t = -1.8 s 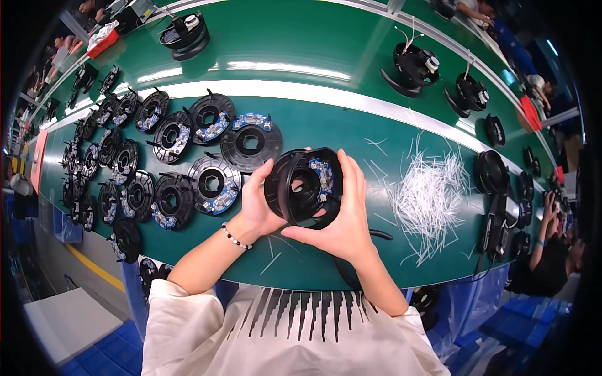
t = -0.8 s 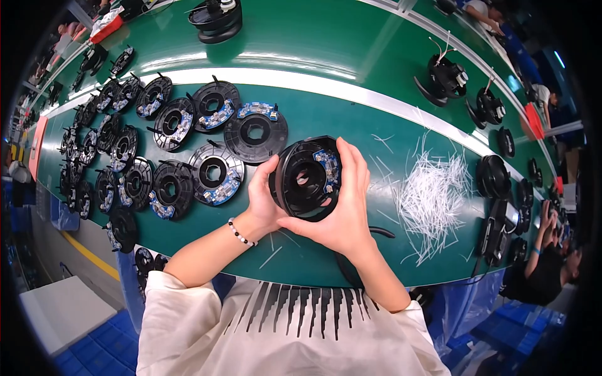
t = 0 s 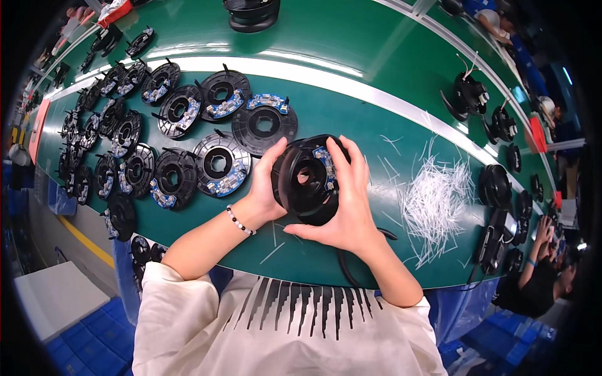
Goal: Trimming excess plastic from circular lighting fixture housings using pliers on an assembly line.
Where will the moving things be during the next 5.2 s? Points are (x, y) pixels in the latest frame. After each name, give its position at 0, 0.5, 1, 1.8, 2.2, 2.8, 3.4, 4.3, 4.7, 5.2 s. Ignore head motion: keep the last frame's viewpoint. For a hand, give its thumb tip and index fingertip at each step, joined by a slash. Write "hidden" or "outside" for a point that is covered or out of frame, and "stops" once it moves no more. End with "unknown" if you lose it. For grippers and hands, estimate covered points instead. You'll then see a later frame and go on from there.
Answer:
black and yellow cutting pliers: (344, 258) (344, 258) (344, 258) (344, 258) (358, 235) (415, 65) (430, 80) (313, 233) stops
black disc with blue circuit board: (306, 178) (304, 181) (330, 179) (497, 112) stops
black plastic ring: (312, 180) (305, 180) (332, 177) (496, 112) stops
black housing with motor and wires: (252, 11) (252, 11) (252, 11) (252, 11) outside (424, 30) (411, 53) (431, 38) stops
left hand: (280, 140)/(317, 145) (264, 133)/(321, 146) (297, 154)/(324, 141) (346, 24)/(347, 36) (324, 29)/(329, 27) (335, 76)/(345, 73) (352, 79)/(359, 78) (345, 44)/(351, 63) (259, 60)/(265, 59) (242, 116)/(253, 91)
right hand: (295, 224)/(334, 137) (291, 222)/(331, 134) (290, 209)/(370, 145) (341, 270)/(351, 223) (370, 255)/(369, 223) (411, 94)/(427, 64) (428, 108)/(444, 84) (439, 269)/(459, 247) unknown

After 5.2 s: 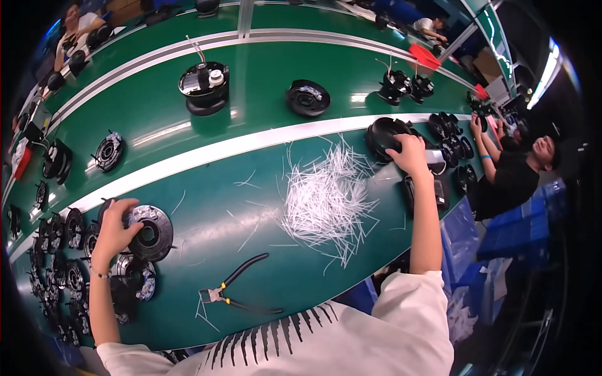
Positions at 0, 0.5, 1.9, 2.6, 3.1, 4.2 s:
black disc with blue circuit board: (148, 233) (144, 230) (133, 225) (141, 231) (150, 230) (151, 254)
black plastic ring: (388, 139) (333, 146) (186, 221) (158, 218) (166, 216) (157, 249)
left hand: (138, 227)/(135, 204) (137, 232)/(130, 213) (158, 254)/(111, 234) (173, 253)/(140, 218) (152, 237)/(159, 220) (123, 243)/(164, 217)
right hand: (390, 151)/(397, 135) (348, 128)/(354, 126) (189, 234)/(181, 199) (164, 255)/(179, 172) (174, 254)/(185, 167) (173, 282)/(164, 202)

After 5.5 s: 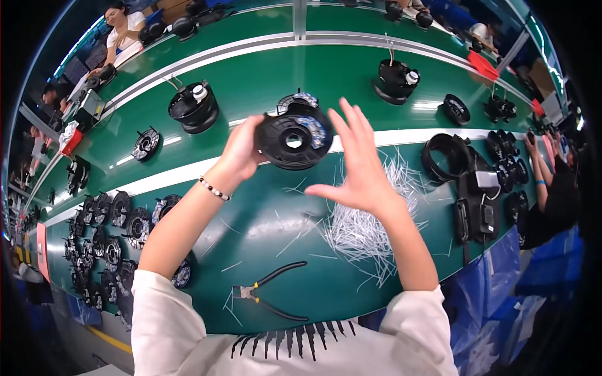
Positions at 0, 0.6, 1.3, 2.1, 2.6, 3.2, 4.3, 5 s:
black disc with blue circuit board: (293, 140) (281, 167) (274, 122) (285, 117) stops
black plastic ring: (293, 142) (282, 171) (274, 124) (285, 118) stops
black disc with blue circuit board: (298, 103) (298, 103) (298, 103) (357, 109) (220, 193) (257, 219) (254, 234) (245, 235)
black plastic ring: (446, 157) (446, 157) (440, 154) (356, 210) (275, 270) (256, 234) (236, 243) (233, 237)
left hand: (261, 116)/(276, 120) (266, 140)/(282, 146) (240, 111)/(249, 106) (352, 101)/(352, 85) (192, 171)/(191, 171) (225, 196)/(233, 198) (218, 203)/(247, 207) (206, 190)/(249, 200)
right hand: (313, 186)/(331, 114) (311, 185)/(310, 165) (422, 153)/(434, 141) (362, 253)/(385, 235) (285, 274)/(285, 249) (251, 274)/(273, 189) (244, 281)/(246, 201) (243, 281)/(232, 197)

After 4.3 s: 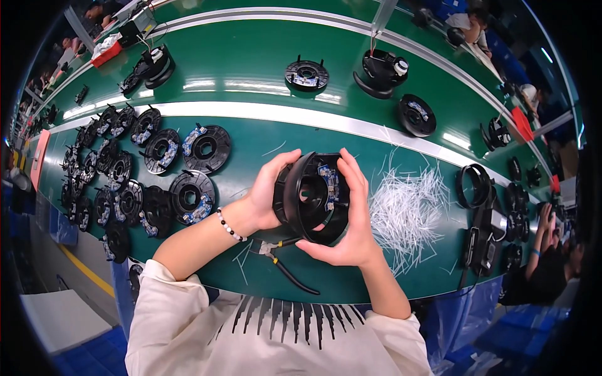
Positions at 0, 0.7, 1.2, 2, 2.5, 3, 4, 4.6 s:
black and yellow cutting pliers: (279, 255) (279, 255) (279, 255) (443, 122) (433, 96) (440, 101) (293, 236) (301, 231)
black disc with blue circuit board: (307, 193) (308, 189) (292, 118) (351, 76) stops
black plastic ring: (317, 198) (310, 187) (291, 115) (351, 76) stops
black disc with blue circuit board: (307, 75) (307, 75) (307, 75) (307, 75) (307, 75) (307, 75) (407, 96) (242, 132)
black housing with motor and wires: (382, 73) (382, 73) (382, 73) (437, 84) (443, 91) (450, 95) (474, 107) (474, 107)
left hand: (297, 150)/(328, 165) (291, 133)/(330, 159) (267, 100)/(287, 104) (412, 68)/(418, 69) (427, 72)/(422, 69) (438, 81)/(433, 76) (392, 89)/(386, 85) (235, 127)/(240, 111)
right hand: (302, 238)/(342, 160) (296, 238)/(327, 150) (282, 244)/(304, 176) (437, 152)/(453, 132) (429, 114)/(443, 108) (433, 118)/(448, 112) (305, 266)/(304, 225) (456, 165)/(464, 177)

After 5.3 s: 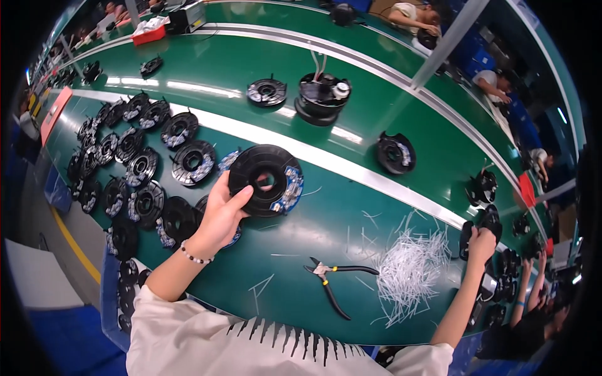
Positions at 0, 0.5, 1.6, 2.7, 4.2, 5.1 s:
black and yellow cutting pliers: (331, 276) (331, 276) (331, 276) (331, 276) (427, 161) (434, 158)
black disc with blue circuit board: (265, 180) (261, 176) (280, 216) (287, 220) (390, 147) (390, 147)
black plastic ring: (487, 226) (338, 208) (287, 214) (289, 220) (390, 147) (390, 147)
black housing with motor and wires: (323, 98) (323, 98) (323, 98) (323, 98) (423, 143) (441, 155)
left hand: (251, 187)/(252, 167) (248, 188)/(244, 166) (254, 179)/(295, 189) (277, 192)/(301, 194) (414, 125)/(415, 123) (434, 131)/(433, 127)
right hand: (474, 228)/(478, 236) (329, 241)/(341, 240) (272, 249)/(317, 174) (269, 251)/(319, 190) (413, 188)/(435, 169) (423, 181)/(444, 166)

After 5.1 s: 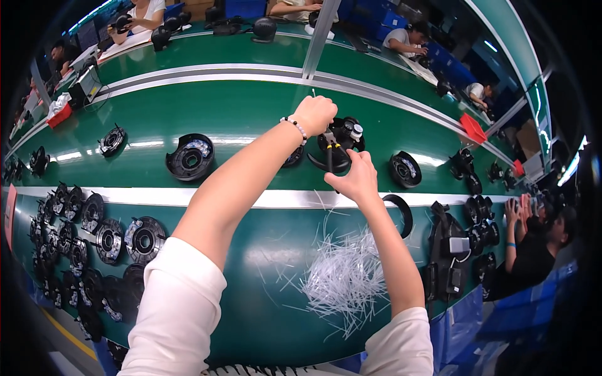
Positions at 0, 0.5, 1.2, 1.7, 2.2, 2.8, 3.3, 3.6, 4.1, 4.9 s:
black and yellow cutting pliers: (334, 149) (349, 151) (389, 182) (248, 324) stops
black disc with blue circuit board: (293, 155) (293, 155) (293, 155) (327, 161) (168, 241) (125, 262) (113, 254) (119, 256) (128, 269) (121, 273)
black plastic ring: (396, 216) (396, 216) (396, 216) (396, 216) (395, 214) (234, 258) (229, 253) (223, 253) (180, 256) (165, 274)
black housing with motor and wires: (339, 143) (351, 145) (386, 165) stops
left hand: (328, 121)/(325, 118) (339, 126)/(337, 123) (334, 133)/(328, 124) (305, 153)/(301, 146) (153, 244)/(158, 224) (136, 265)/(138, 246) (145, 256)/(144, 236) (150, 258)/(147, 235) (174, 296)/(179, 252) (141, 251)/(169, 237)
right hand: (331, 178)/(352, 152) (348, 176)/(364, 153) (383, 220)/(386, 190) (270, 346)/(263, 314) (379, 227)/(387, 223) (275, 249)/(264, 249) (238, 289)/(240, 281) (231, 284)/(227, 224) (179, 287)/(200, 211) (174, 307)/(176, 229)

